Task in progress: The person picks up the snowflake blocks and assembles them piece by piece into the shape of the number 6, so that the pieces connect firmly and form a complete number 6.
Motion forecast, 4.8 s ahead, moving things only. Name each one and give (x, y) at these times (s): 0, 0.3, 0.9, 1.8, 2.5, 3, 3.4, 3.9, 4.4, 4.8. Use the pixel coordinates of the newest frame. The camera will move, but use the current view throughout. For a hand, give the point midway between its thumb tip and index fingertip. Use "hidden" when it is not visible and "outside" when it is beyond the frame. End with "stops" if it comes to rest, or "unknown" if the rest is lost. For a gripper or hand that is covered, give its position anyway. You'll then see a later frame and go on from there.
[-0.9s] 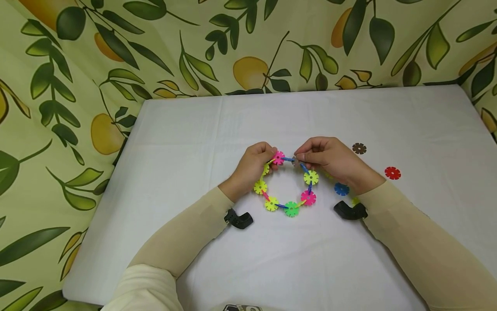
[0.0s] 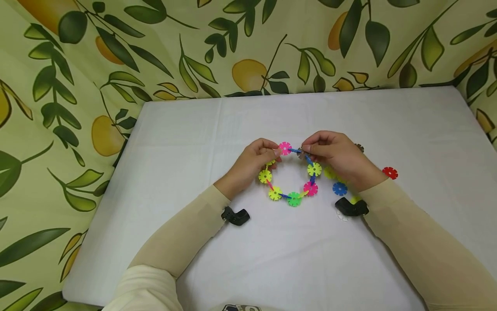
multicolored snowflake block ring assembly: (290, 175) (284, 171) (283, 174) (281, 179) (271, 189) (272, 194) (274, 196) stops
brown snowflake block: (360, 148) (360, 148) (360, 148) (356, 152) (357, 150) (320, 154) (294, 161) (291, 165) stops
left hand: (282, 151) (279, 152) (276, 157) (266, 158) (268, 171) (280, 174) stops
right hand: (308, 146) (319, 137) (352, 128) (365, 149) (362, 151) (329, 157) (303, 164) (301, 168) stops

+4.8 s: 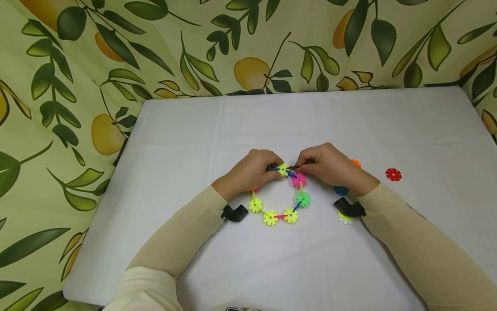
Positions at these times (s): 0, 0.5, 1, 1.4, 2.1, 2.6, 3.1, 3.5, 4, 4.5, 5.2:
multicolored snowflake block ring assembly: (278, 194) (276, 187) (275, 186) stops
brown snowflake block: (292, 168) (286, 160) (283, 158) stops
orange snowflake block: (356, 163) (356, 163) (353, 165) (349, 166) (303, 153) (295, 156) (296, 158) (293, 154) stops
yellow snowflake block: (333, 175) (333, 175) (333, 175) (333, 175) (333, 175) (333, 175) (333, 175) (333, 175) (333, 175) (336, 164) (306, 151)
left hand: (286, 173) (281, 165) stops
right hand: (301, 171) (325, 150) (359, 164) (353, 167) (311, 154) (304, 155) (304, 157) (306, 150) (334, 171) (336, 166) (314, 154)

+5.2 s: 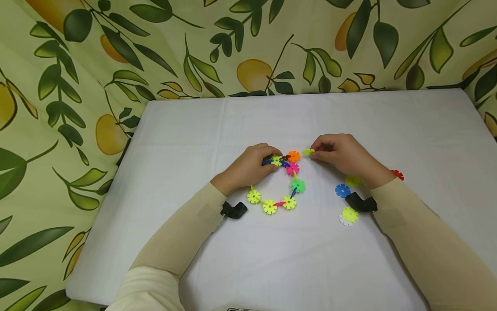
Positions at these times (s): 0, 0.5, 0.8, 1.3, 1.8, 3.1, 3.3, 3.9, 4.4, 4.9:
yellow snowflake block: (353, 181) (353, 181) (353, 181) (353, 181) (353, 181) (359, 180) (360, 176) (327, 151) (314, 151) (311, 153)
right hand: (316, 155) (310, 157) (310, 157) (311, 151) (350, 152) (363, 182) (362, 176) (332, 155) (320, 148) (317, 149)

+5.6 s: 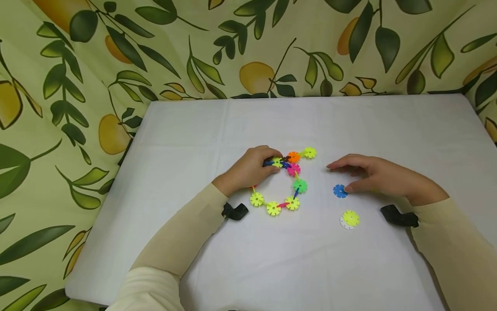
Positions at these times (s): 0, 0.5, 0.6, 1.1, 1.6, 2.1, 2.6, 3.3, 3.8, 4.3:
multicolored snowflake block ring assembly: (278, 184) (278, 184) (278, 184) (278, 184) (281, 195) (290, 190) stops
brown snowflake block: (285, 159) (285, 159) (285, 159) (286, 160) (279, 168) (272, 176) stops
orange snowflake block: (294, 157) (294, 157) (294, 157) (293, 157) (272, 166) stops
yellow snowflake block: (302, 155) (302, 155) (302, 155) (302, 155) (275, 159) (274, 160) stops
yellow snowflake block: (310, 153) (310, 153) (310, 153) (310, 153) (278, 152) (274, 152) stops
blue snowflake block: (340, 191) (342, 191) (343, 189) (328, 158) (314, 152) (308, 146) (285, 148) (282, 147) stops
left hand: (284, 164) (284, 164) (284, 164) (284, 164) (273, 183) (269, 155) (272, 155) stops
right hand: (338, 178) (346, 194) (347, 190) (338, 162) (325, 156) (316, 149) (293, 149) (289, 147) stops

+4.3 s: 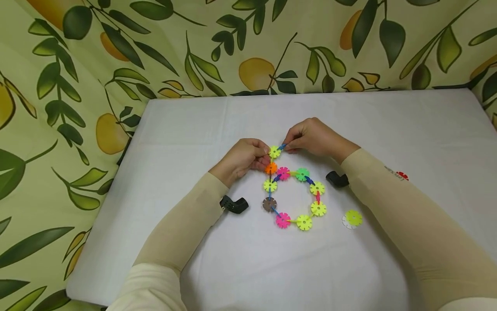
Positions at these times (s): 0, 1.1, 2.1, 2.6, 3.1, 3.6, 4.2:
yellow snowflake block: (353, 218) (353, 218) (327, 151) (293, 141) (288, 142) stops
left hand: (273, 152) (270, 151) (281, 146) stops
right hand: (288, 148) (349, 214) (332, 155) (301, 141) (296, 140) stops

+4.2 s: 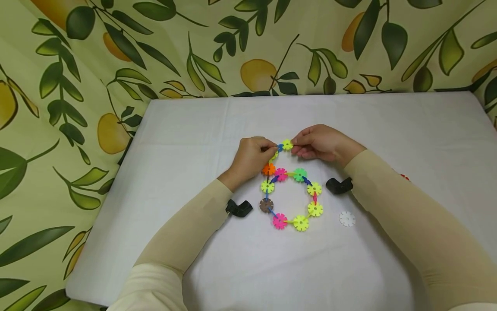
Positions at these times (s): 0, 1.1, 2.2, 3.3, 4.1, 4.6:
yellow snowflake block: (274, 155) (269, 157) (269, 157) (267, 158) stops
white snowflake block: (347, 219) (347, 219) (345, 195) (293, 147) (290, 148) (288, 148)
right hand: (295, 143) (335, 160) (350, 196) (301, 147) (297, 150) (296, 150)

